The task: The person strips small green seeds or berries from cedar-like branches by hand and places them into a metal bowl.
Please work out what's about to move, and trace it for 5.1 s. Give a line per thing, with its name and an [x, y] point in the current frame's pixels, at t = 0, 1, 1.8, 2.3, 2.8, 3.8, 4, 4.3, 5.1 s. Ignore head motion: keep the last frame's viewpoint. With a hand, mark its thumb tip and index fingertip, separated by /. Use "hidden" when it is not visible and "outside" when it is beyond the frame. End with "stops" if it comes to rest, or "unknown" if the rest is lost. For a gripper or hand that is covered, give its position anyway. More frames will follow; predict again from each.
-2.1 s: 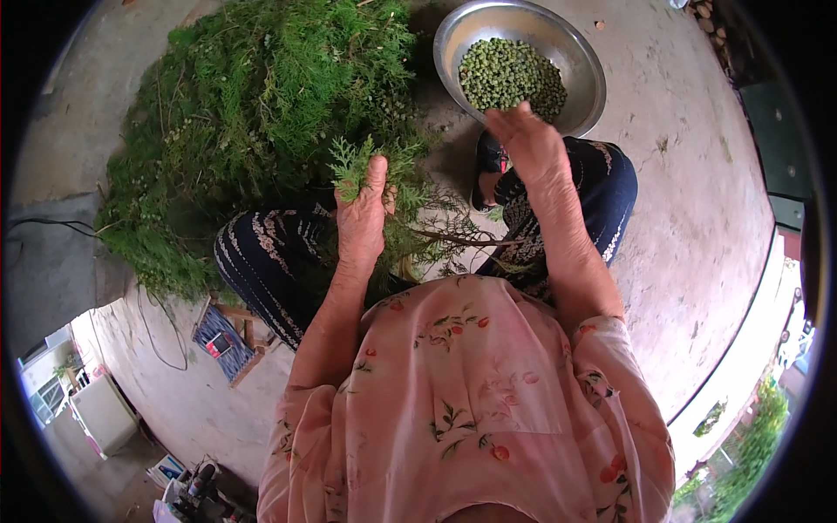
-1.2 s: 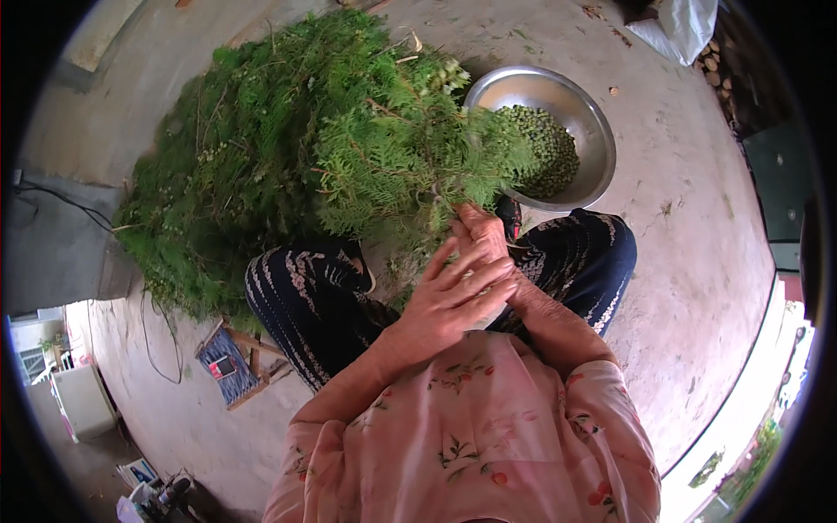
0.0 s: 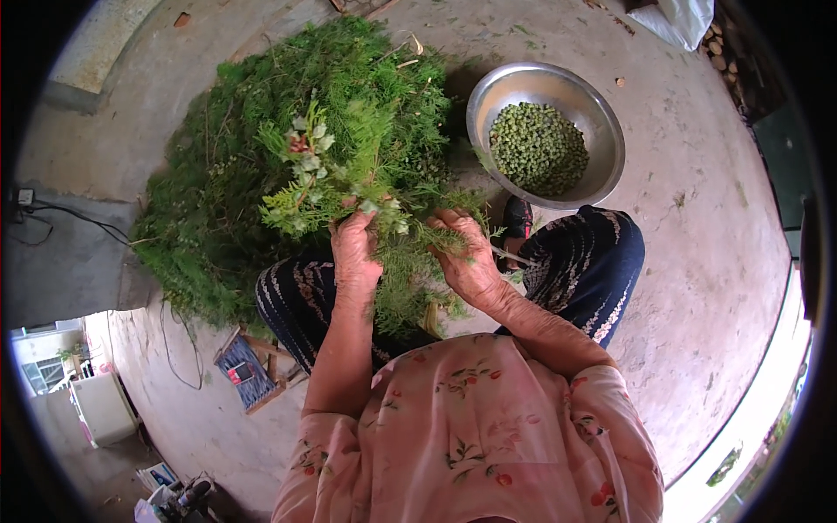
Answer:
cedar branch with green berries: [369, 196] [426, 219] [462, 225] [471, 227] [457, 245] [452, 254] [453, 254] [451, 257] [446, 261]
left hand: [368, 201]/[367, 191] [431, 242]/[428, 209] [439, 296]/[457, 260] [399, 235]/[402, 222] [397, 180]/[403, 169] [429, 208]/[424, 183] [434, 212]/[429, 190] [411, 200]/[412, 199] [433, 187]/[424, 180]
right hand: [440, 247]/[433, 217] [441, 222]/[435, 208] [480, 211]/[473, 202] [497, 236]/[465, 208] [476, 240]/[457, 224] [464, 242]/[445, 239] [464, 247]/[445, 243] [481, 248]/[451, 242] [464, 259]/[444, 248]

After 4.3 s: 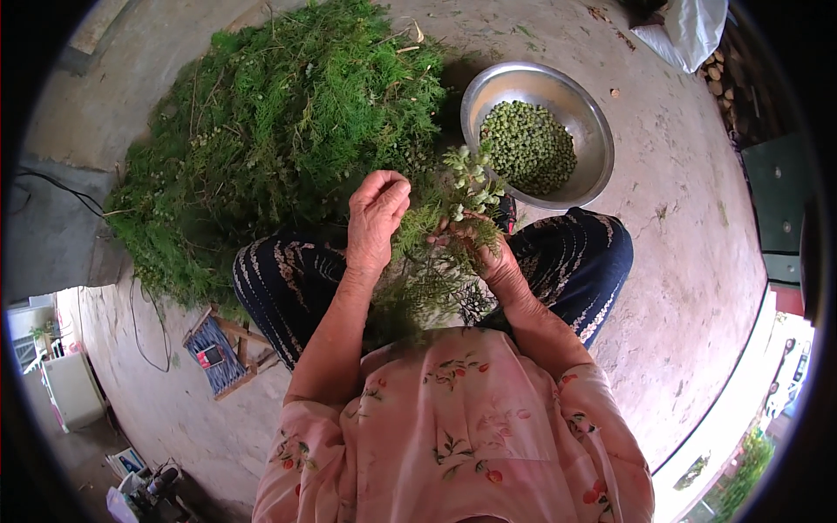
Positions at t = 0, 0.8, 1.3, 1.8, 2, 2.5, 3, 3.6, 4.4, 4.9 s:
cedar branch with green berries: [442, 246] [433, 250] [426, 251] [429, 254] [424, 254] [424, 254] [429, 251] [430, 249] [435, 253] [451, 245]
handful of green berries: hidden hidden hidden [332, 181] [337, 183] [350, 190] [366, 197] hidden hidden [353, 179]
left hand: [407, 184]/[408, 183] [431, 172]/[421, 165] [384, 166]/[384, 170] [328, 161]/[332, 161] [367, 177]/[362, 170] [391, 181]/[390, 188] [367, 165]/[370, 175] [349, 153]/[352, 162] [402, 163]/[404, 172] [355, 160]/[361, 158]
right hand: [475, 239]/[441, 231] [452, 249]/[432, 237] [448, 255]/[427, 237] [441, 245]/[435, 232] [432, 234]/[431, 227] [432, 239]/[429, 236] [445, 239]/[442, 233] [444, 234]/[443, 233] [441, 261]/[437, 238] [450, 237]/[445, 230]

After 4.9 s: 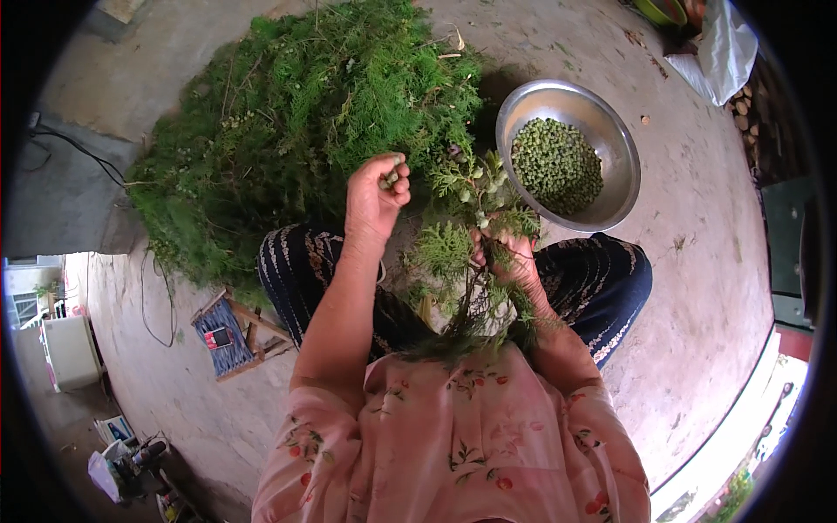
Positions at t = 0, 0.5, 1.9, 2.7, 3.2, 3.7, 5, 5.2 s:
cedar branch with green berries: [477, 255] [502, 235] [482, 261] [471, 263] [477, 259] [484, 261] [477, 264] [476, 265]
handful of green berries: [390, 179] [438, 178] hidden hidden [397, 192] hidden hidden hidden
left hand: [393, 160]/[399, 159] [434, 148]/[447, 147] [430, 215]/[435, 194] [426, 211]/[424, 206] [404, 167]/[413, 168] [532, 72]/[529, 104] [449, 187]/[452, 191] [392, 158]/[398, 162]
right hand: [477, 247]/[473, 240] [511, 220]/[492, 207] [501, 233]/[477, 246] [471, 251]/[465, 255] [473, 249]/[468, 240] [478, 229]/[475, 240] [476, 247]/[473, 242] [474, 249]/[472, 244]

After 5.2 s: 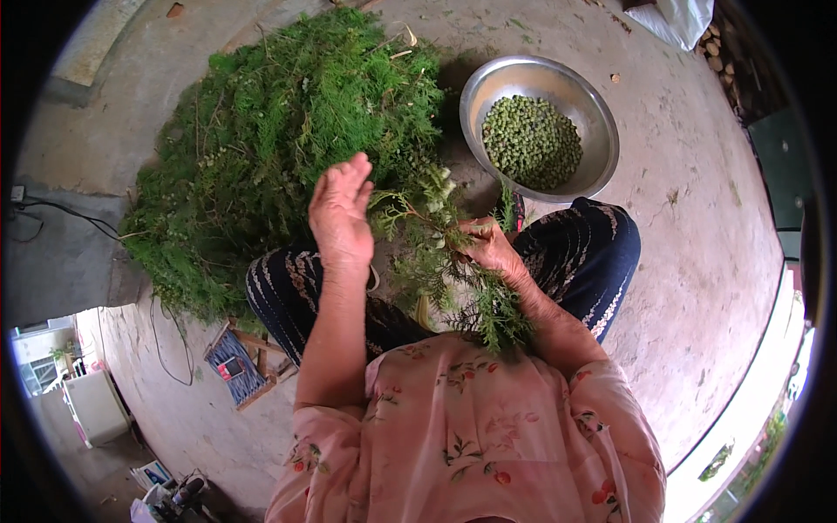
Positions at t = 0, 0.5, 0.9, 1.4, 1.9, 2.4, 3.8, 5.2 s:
cedar branch with green berries: [454, 258] [457, 264] [458, 259] [460, 261] [464, 251] [454, 251] [384, 204] [465, 250]
left hand: [345, 170]/[352, 172] [424, 209]/[416, 199] [373, 182]/[383, 184] [442, 219]/[441, 202] [392, 187]/[399, 187] [411, 199]/[412, 194] [319, 139]/[326, 143] [445, 208]/[424, 206]
right hand: [449, 242]/[447, 237] [447, 240]/[443, 231] [451, 241]/[446, 233] [450, 238]/[453, 234] [454, 228]/[450, 230] [434, 214]/[432, 211] [348, 155]/[352, 159] [454, 207]/[446, 214]

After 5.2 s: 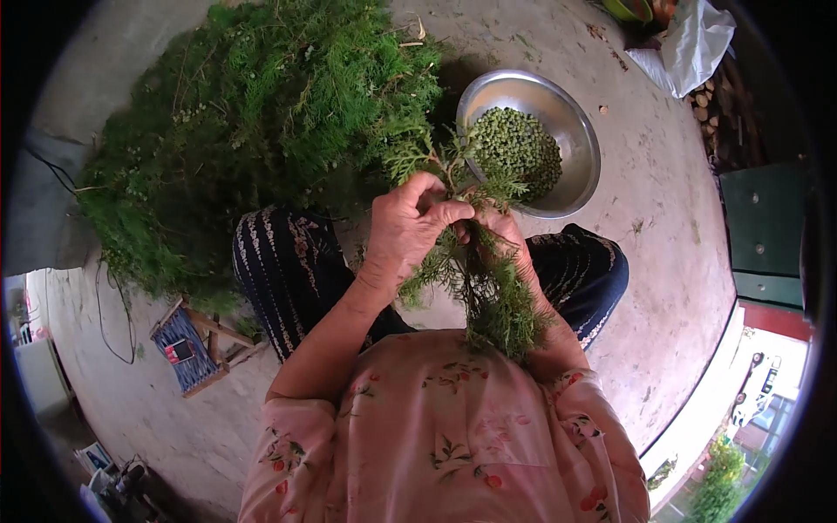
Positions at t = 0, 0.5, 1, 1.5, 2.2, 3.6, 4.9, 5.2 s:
cedar branch with green berries: [473, 248] [471, 256] [456, 257] [494, 254] [490, 258] [496, 265] [489, 258] [493, 257]
left hand: [465, 204]/[442, 198] [431, 204]/[435, 219] [400, 200]/[395, 208] [428, 203]/[433, 198] [449, 210]/[445, 195] [389, 179]/[396, 186] [421, 208]/[438, 209] [424, 202]/[447, 209]
right hand: [471, 205]/[458, 210] [466, 219]/[465, 238] [455, 220]/[450, 225] [492, 208]/[479, 230] [485, 218]/[470, 234] [500, 221]/[494, 246] [493, 210]/[485, 239] [498, 209]/[489, 238]

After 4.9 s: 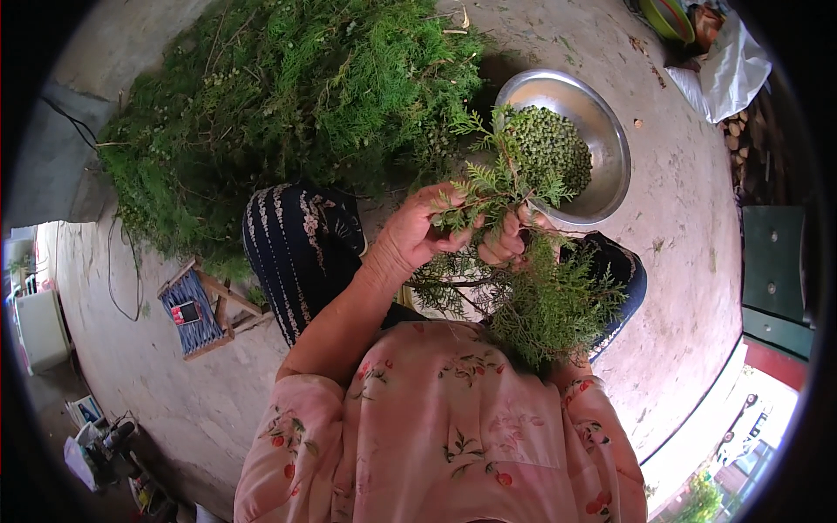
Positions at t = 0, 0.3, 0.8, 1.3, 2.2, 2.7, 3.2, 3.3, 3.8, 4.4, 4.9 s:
cedar branch with green berries: [517, 255] [521, 255] [523, 257] [529, 252] [509, 261] [507, 272] [519, 269] [517, 268] [515, 267] [512, 265] [502, 253]
handful of green berries: hidden hidden [442, 207] [448, 204] [436, 202] [427, 195] [419, 188] [425, 191] [441, 205] [411, 179] [385, 159]
left hand: [455, 195]/[472, 198] [459, 189]/[481, 200] [451, 181]/[452, 178] [445, 170]/[456, 180] [431, 170]/[432, 177] [422, 164]/[425, 171] [416, 162]/[422, 159] [423, 161]/[430, 162] [439, 170]/[452, 186] [421, 178]/[421, 172] [392, 127]/[396, 125]
right hand: [527, 207]/[515, 235] [532, 207]/[520, 235] [535, 211]/[523, 238] [563, 213]/[539, 229] [523, 213]/[498, 233] [521, 205]/[487, 222] [526, 203]/[493, 213] [519, 202]/[489, 214] [449, 211]/[443, 230] [484, 205]/[464, 219] [499, 212]/[468, 220]

